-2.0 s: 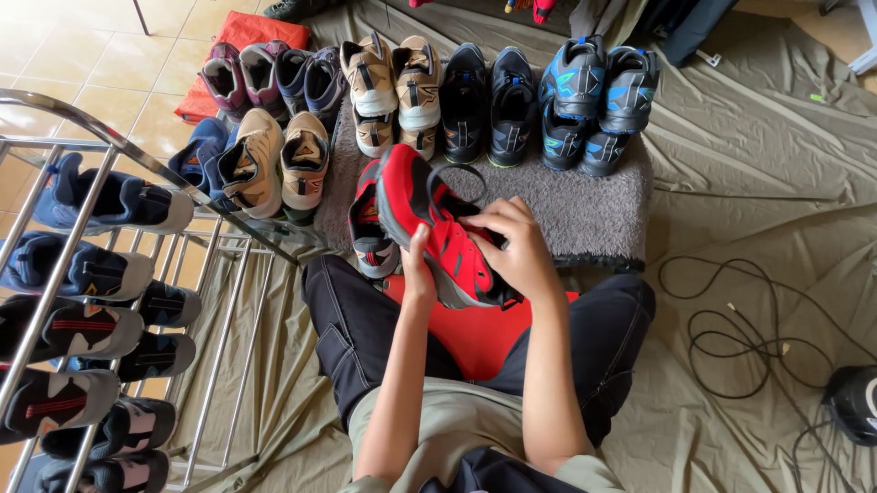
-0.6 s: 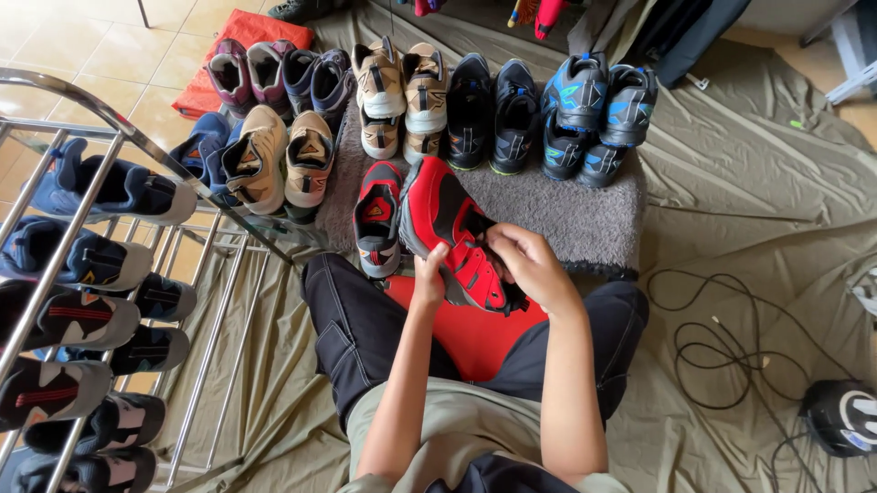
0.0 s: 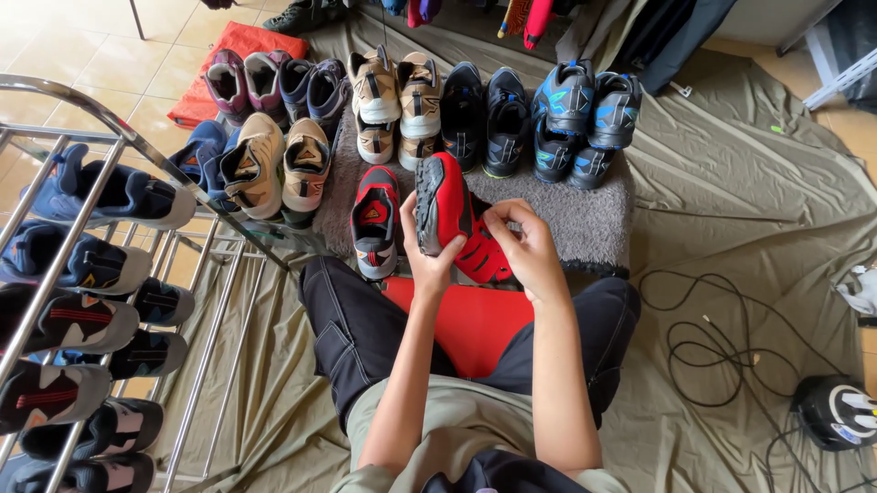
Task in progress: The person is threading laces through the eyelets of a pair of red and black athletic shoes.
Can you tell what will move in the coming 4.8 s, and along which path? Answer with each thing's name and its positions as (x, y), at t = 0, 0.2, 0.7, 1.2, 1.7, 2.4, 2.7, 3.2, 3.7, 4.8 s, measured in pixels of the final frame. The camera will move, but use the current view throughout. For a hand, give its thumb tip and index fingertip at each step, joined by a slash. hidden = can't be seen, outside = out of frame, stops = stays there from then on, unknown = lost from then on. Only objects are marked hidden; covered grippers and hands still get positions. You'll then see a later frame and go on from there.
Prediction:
red and black athletic shoe: (456, 222) (455, 216) (439, 216) (437, 219) (436, 219) (453, 228) (462, 225) (454, 228) (451, 230) (447, 225)
black shoelace: (488, 227) (488, 210) (475, 209) (467, 231) (461, 236) (475, 229) (484, 234) (483, 245) (486, 259) (473, 230)
left hand: (467, 237)/(417, 190) (473, 231)/(411, 186) (461, 229)/(393, 191) (441, 225)/(417, 207) (428, 227)/(428, 203) (436, 215)/(468, 215) (455, 221)/(463, 211) (434, 219)/(438, 210) (432, 220)/(441, 209) (428, 210)/(421, 202)
right hand: (486, 215)/(484, 219) (491, 207)/(488, 206) (484, 213)/(475, 210) (474, 243)/(490, 212) (488, 269)/(490, 231) (484, 246)/(478, 226) (493, 237)/(487, 228) (491, 258)/(491, 264) (509, 280)/(511, 297) (481, 244)/(483, 240)

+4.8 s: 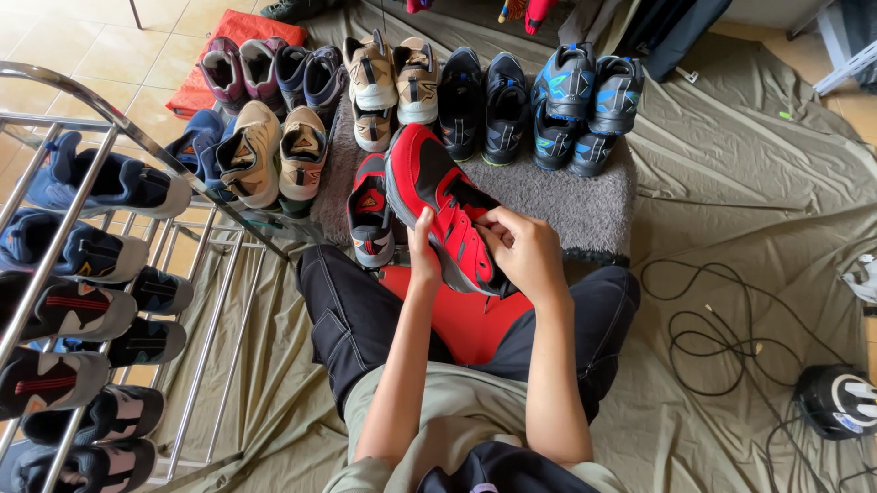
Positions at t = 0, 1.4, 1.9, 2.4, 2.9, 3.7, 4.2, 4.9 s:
red and black athletic shoe: (444, 212) (458, 237) (407, 229) (377, 236) (367, 239) (458, 229) (475, 246) (473, 244)
black shoelace: (469, 216) (478, 221) (484, 206) (499, 209) (510, 217) (484, 213) (513, 210) (512, 214)
left hand: (424, 196)/(417, 189) (450, 203)/(446, 194) (380, 203)/(398, 198) (356, 210)/(377, 204) (353, 214)/(376, 208) (457, 207)/(439, 195) (472, 213)/(459, 198) (470, 206)/(452, 200)
right hand: (476, 230)/(478, 226) (498, 221)/(494, 229) (563, 211)/(558, 225) (640, 213)/(631, 220) (673, 238)/(672, 230) (483, 217)/(486, 211) (508, 207)/(513, 208) (513, 211)/(511, 202)

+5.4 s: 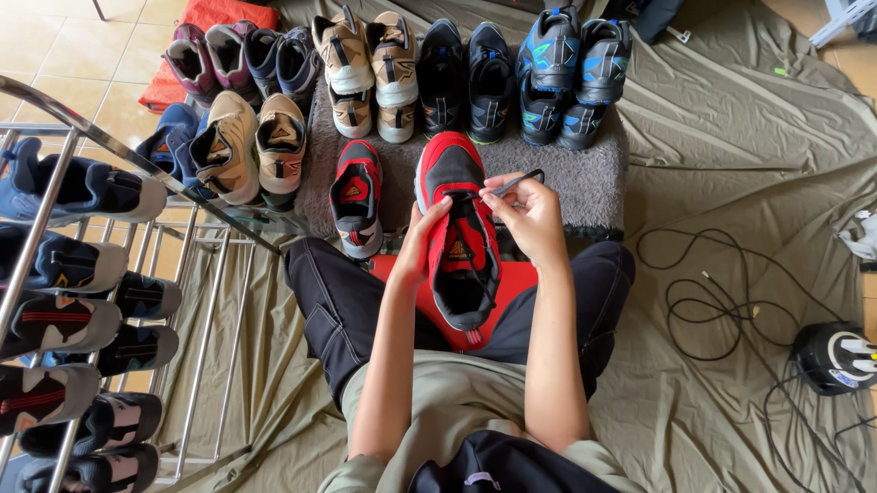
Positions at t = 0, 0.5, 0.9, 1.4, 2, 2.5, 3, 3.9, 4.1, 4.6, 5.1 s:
red and black athletic shoe: (456, 230) (453, 223) (453, 217) (453, 218) (459, 217) (446, 216) (446, 209) (396, 207) (387, 209) (446, 221) (440, 229)
black shoelace: (491, 193) (485, 189) (470, 195) (474, 194) (479, 194) (465, 193) (476, 186) (488, 197) (493, 201) (467, 216) (480, 208)
left hand: (457, 191)/(440, 187) (460, 185)/(439, 190) (465, 181)/(429, 190) (469, 186)/(433, 194) (473, 188)/(434, 189) (442, 192)/(423, 183) (431, 205)/(440, 184) (341, 203)/(368, 194) (339, 207)/(363, 197) (433, 226)/(427, 187) (414, 228)/(425, 196)
right hand: (482, 197)/(485, 183) (472, 204)/(487, 187) (476, 202)/(491, 179) (478, 199)/(478, 183) (481, 195)/(485, 188) (477, 188)/(473, 195) (477, 185)/(477, 198) (581, 176)/(588, 177) (606, 178)/(613, 178) (469, 195)/(475, 191) (518, 190)/(521, 184)

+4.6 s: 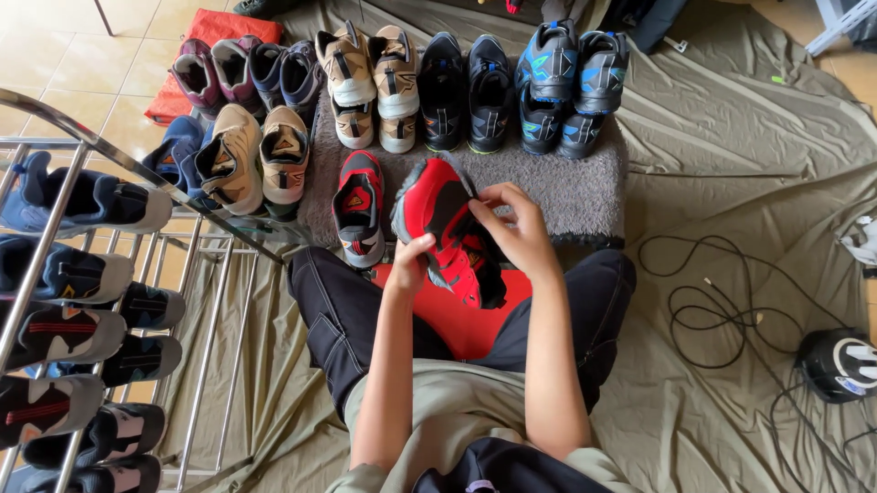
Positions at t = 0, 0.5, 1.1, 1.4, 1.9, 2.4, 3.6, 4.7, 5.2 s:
red and black athletic shoe: (448, 230) (442, 238) (433, 236) (428, 237) (428, 240) (438, 262) (436, 222) (417, 222) (425, 221)
black shoelace: (469, 226) (481, 217) (490, 225) (490, 229) (493, 221) (493, 239) (457, 202) (452, 219) (448, 200)
left hand: (435, 236)/(429, 197) (417, 237)/(427, 206) (394, 227)/(413, 199) (378, 225)/(405, 206) (386, 225)/(411, 203) (400, 240)/(427, 228) (426, 215)/(414, 193) (373, 209)/(394, 202) (392, 206)/(409, 193)
right hand: (470, 205)/(476, 201) (519, 200)/(521, 194) (537, 234)/(539, 227) (553, 230)/(546, 242) (579, 205)/(572, 223) (559, 203)/(560, 192) (463, 212)/(456, 215) (501, 214)/(499, 230) (466, 219)/(461, 210)

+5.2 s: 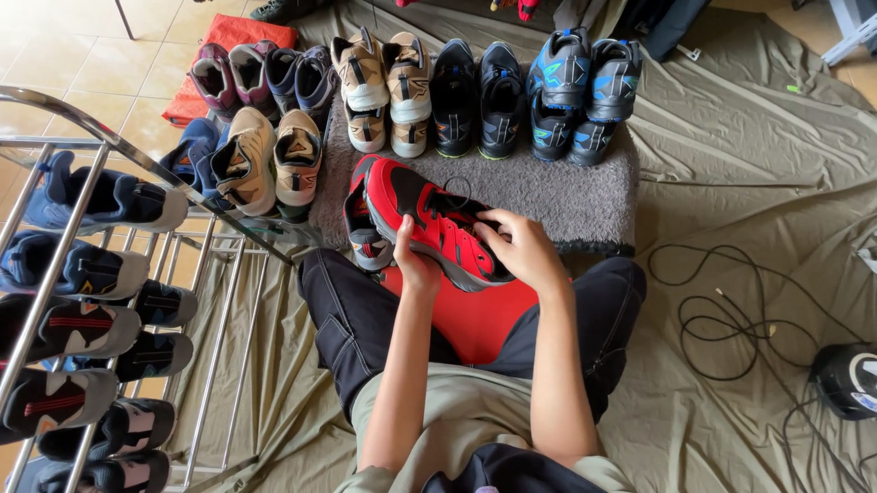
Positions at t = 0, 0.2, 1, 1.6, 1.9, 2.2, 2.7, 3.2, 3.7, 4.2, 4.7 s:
red and black athletic shoe: (436, 226) (434, 224) (442, 225) (432, 221) (442, 222) (445, 222) (447, 221) (452, 222) (395, 222) (344, 233) (342, 237)
black shoelace: (459, 205) (456, 202) (460, 210) (476, 239) (464, 215) (469, 211) (472, 216) (474, 212) (476, 190) (496, 201) (513, 210)
left hand: (403, 210)/(420, 197) (409, 215)/(424, 201) (412, 212)/(424, 200) (408, 220)/(414, 203) (431, 223)/(422, 201) (441, 220)/(424, 196) (441, 221)/(421, 195) (462, 230)/(413, 193) (385, 194)/(348, 199) (310, 211)/(296, 252) (310, 214)/(297, 253)
right hand: (476, 224)/(471, 215) (467, 215)/(463, 213) (490, 229)/(487, 235) (497, 237)/(492, 242) (468, 222)/(467, 215) (478, 215)/(470, 213) (480, 196)/(465, 211) (479, 214)/(472, 218) (551, 191)/(544, 193) (650, 198)/(642, 205) (697, 218)/(691, 212)

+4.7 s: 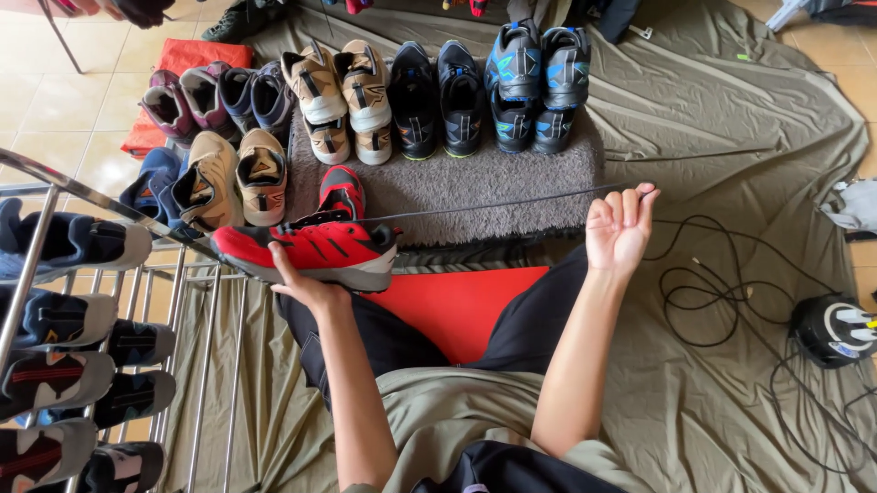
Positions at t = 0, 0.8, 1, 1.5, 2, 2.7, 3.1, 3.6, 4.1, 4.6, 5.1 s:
red and black athletic shoe: (310, 253) (421, 229) (422, 229) (420, 229) (419, 230) (421, 227) (421, 229) (420, 230) (399, 230) (394, 230) (386, 229)
black shoelace: (480, 205) (454, 211) (453, 207) (451, 207) (448, 209) (445, 208) (437, 205) (434, 207) (443, 212) (443, 228) (393, 215)
left hand: (271, 234)/(266, 275) (413, 201)/(366, 206) (418, 199)/(366, 206) (418, 199)/(373, 201) (417, 198)/(376, 200) (420, 196)/(382, 196) (416, 202)/(384, 199) (405, 201)/(377, 201) (368, 206)/(360, 201) (362, 214)/(360, 206) (346, 219)/(363, 205)
right hand: (656, 194)/(650, 188) (468, 197)/(469, 190) (453, 212)/(458, 189) (448, 216)/(455, 195) (449, 223)/(450, 206) (443, 224)/(448, 215) (458, 210)/(448, 213) (450, 227)/(441, 226) (507, 190)/(501, 194) (522, 193)/(517, 197) (488, 211)/(475, 212)

